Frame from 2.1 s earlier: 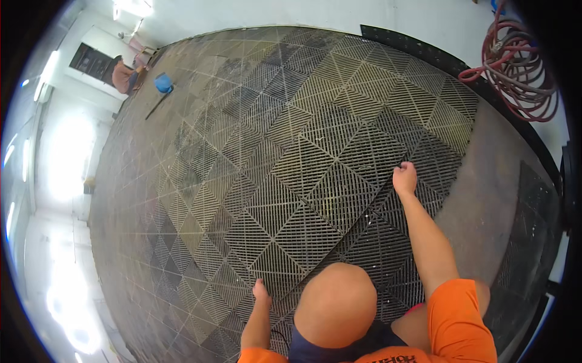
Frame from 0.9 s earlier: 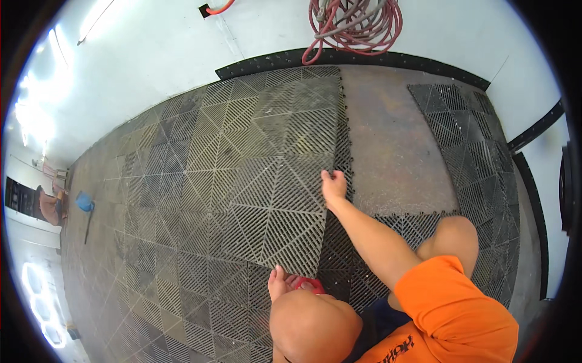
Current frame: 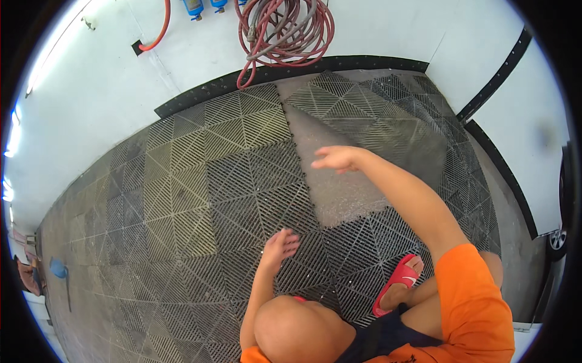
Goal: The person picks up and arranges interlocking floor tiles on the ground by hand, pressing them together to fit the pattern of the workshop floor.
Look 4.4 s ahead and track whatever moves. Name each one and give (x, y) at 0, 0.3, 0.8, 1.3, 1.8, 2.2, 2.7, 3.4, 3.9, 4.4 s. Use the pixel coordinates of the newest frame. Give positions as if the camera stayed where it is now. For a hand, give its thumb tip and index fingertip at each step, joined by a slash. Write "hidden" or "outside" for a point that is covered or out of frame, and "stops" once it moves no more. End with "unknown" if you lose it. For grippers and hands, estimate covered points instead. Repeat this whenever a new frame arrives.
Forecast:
olive-grey interlocking floor tile panel: (373, 127) (370, 126) (370, 126) (376, 120) (385, 115) (456, 154) (485, 229) stops
black interlocking floor tile panel with white specks: (409, 104) (409, 104) (409, 104) (409, 104) (409, 104) (409, 104) (409, 104) (453, 116) (405, 129) (404, 113)
left hand: (283, 230)/(291, 231) (244, 292)/(246, 288) (258, 268)/(257, 268) (370, 202)/(366, 201) (359, 183)/(360, 189) (365, 190)/(364, 197) (356, 187)/(354, 194) (359, 185)/(361, 191) (376, 147)/(379, 156) (351, 149)/(351, 153)
right hand: (314, 164)/(318, 158) (392, 125)/(395, 117) (432, 169)/(431, 177) (428, 172)/(433, 178) (438, 158)/(437, 163) (511, 230)/(507, 233) (464, 285)/(453, 295) (442, 178)/(443, 193) (421, 191)/(406, 197) (421, 201)/(423, 206)

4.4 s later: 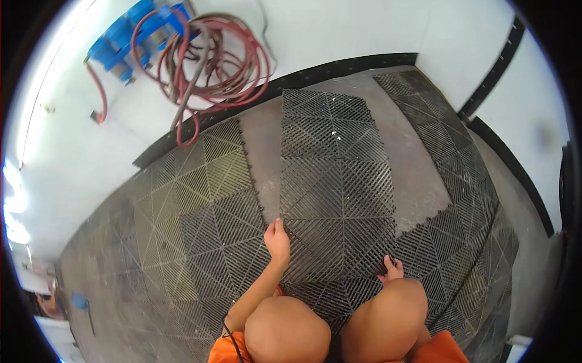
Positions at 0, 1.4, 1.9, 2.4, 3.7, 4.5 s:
olive-grey interlocking floor tile panel: (485, 277) (485, 277) (485, 277) (485, 277) (485, 277) (471, 283)
black interlocking floor tile panel with white specks: (336, 172) (288, 178) (279, 189) (283, 189) (286, 193) (304, 145)
left hand: (279, 220)/(285, 220) (228, 241)/(230, 239) (255, 261)/(253, 263) (263, 264)/(261, 269) (277, 216)/(272, 206) (285, 236)/(288, 227)
right hand: (387, 257)/(394, 258) (360, 240)/(371, 233) (344, 234)/(361, 226) (348, 226)/(366, 225) (344, 237)/(358, 228) (451, 334)/(438, 342)

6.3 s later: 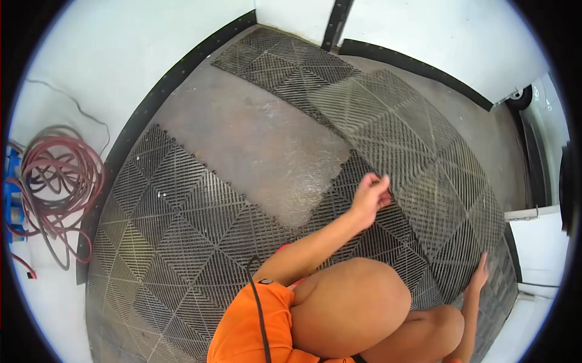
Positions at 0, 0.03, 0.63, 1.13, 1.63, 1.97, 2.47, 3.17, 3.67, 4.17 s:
olive-grey interlocking floor tile panel: (418, 168) (415, 161) (235, 134) (253, 123) (314, 120) (326, 97) (336, 84) (351, 64) outside (237, 3)
left hand: (385, 178)/(382, 184) (375, 170)/(372, 176) (198, 140)/(202, 142) (224, 171)/(227, 170) (272, 160)/(277, 161) (291, 164)/(297, 163) (152, 135)/(132, 133) (126, 68)/(86, 64) (215, 10)/(194, 21) (136, 34)/(132, 75)
right hand: (484, 259)/(476, 265) (487, 245)/(477, 251) (346, 142)/(341, 150) (367, 141)/(360, 153) (441, 142)/(434, 153) (484, 116)/(481, 122) unknown

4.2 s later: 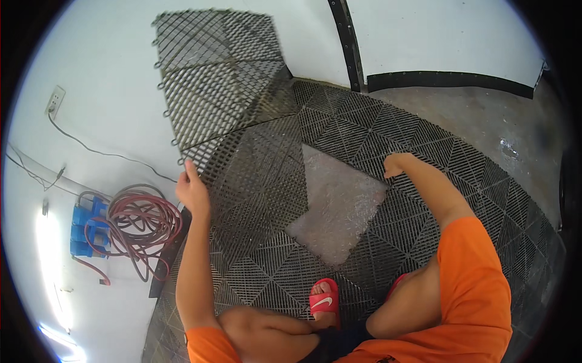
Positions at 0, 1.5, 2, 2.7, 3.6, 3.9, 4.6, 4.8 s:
olive-grey interlocking floor tile panel: (236, 132) (236, 215) (226, 269) (223, 267) (235, 263) (224, 269) (213, 317) (215, 310)
left hand: (189, 162)/(195, 180) (157, 234)/(154, 253) (179, 298)/(177, 304) (184, 288)/(183, 292) (185, 290)/(181, 293) (186, 291)/(183, 294) (205, 324)/(198, 328) (206, 323)/(199, 326)
right hand: (385, 176)/(393, 171) (375, 163)/(380, 159) (367, 172)/(374, 167) (362, 177)/(369, 170) (362, 173)/(368, 165) (368, 170)/(375, 166) (369, 182)/(374, 178) (366, 181)/(371, 177)

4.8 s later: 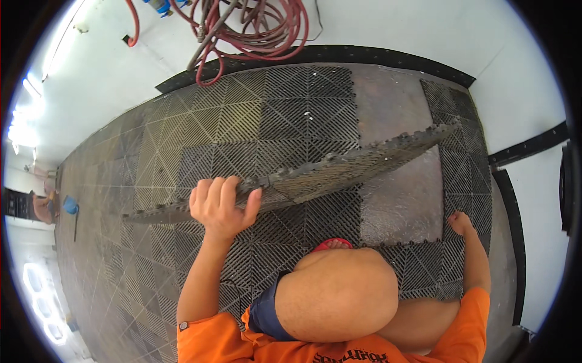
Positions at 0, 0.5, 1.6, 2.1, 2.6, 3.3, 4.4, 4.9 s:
olive-grey interlocking floor tile panel: (296, 186) (299, 178) (335, 143) (335, 164) (311, 213) (152, 243) (303, 120) (399, 139)
left hand: (256, 187)/(236, 181) (255, 161)/(238, 158) (258, 126)/(240, 123) (270, 157)/(252, 148) (246, 168)/(226, 153) (238, 183)/(222, 191) (288, 225)/(288, 219) (313, 248)/(316, 246)
right hand: (452, 218)/(454, 219) (451, 218)/(454, 218) (413, 204)/(416, 203) (376, 170)/(388, 169) (379, 194)/(382, 183) (326, 189)/(341, 156) (472, 118)/(461, 122) (516, 153)/(506, 144)

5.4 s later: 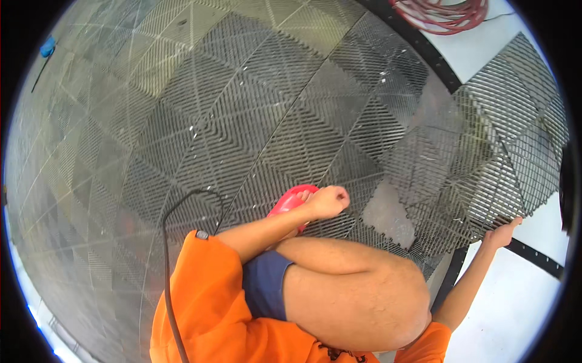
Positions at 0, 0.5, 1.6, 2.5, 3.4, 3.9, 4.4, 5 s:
olive-grey interlocking floor tile panel: (473, 163) (483, 156) (369, 322) (412, 295) stops
black interlocking floor tile panel with white specks: (350, 113) (350, 113) (350, 113) (354, 104) (359, 108) (351, 104) (369, 102) (369, 102)
left hand: (346, 201)/(346, 202) (351, 196)/(349, 197) (416, 217)/(409, 215) (281, 174)/(274, 155) (328, 122)/(329, 108) (315, 120)/(318, 108) (323, 120)/(326, 108) (376, 127)/(382, 117)
right hand: (521, 219)/(508, 215) (519, 214)/(509, 209) (394, 350)/(394, 353) (384, 183)/(393, 188) (375, 186)/(386, 183) (368, 156)/(378, 149) (410, 186)/(411, 176) (433, 237)/(449, 228)

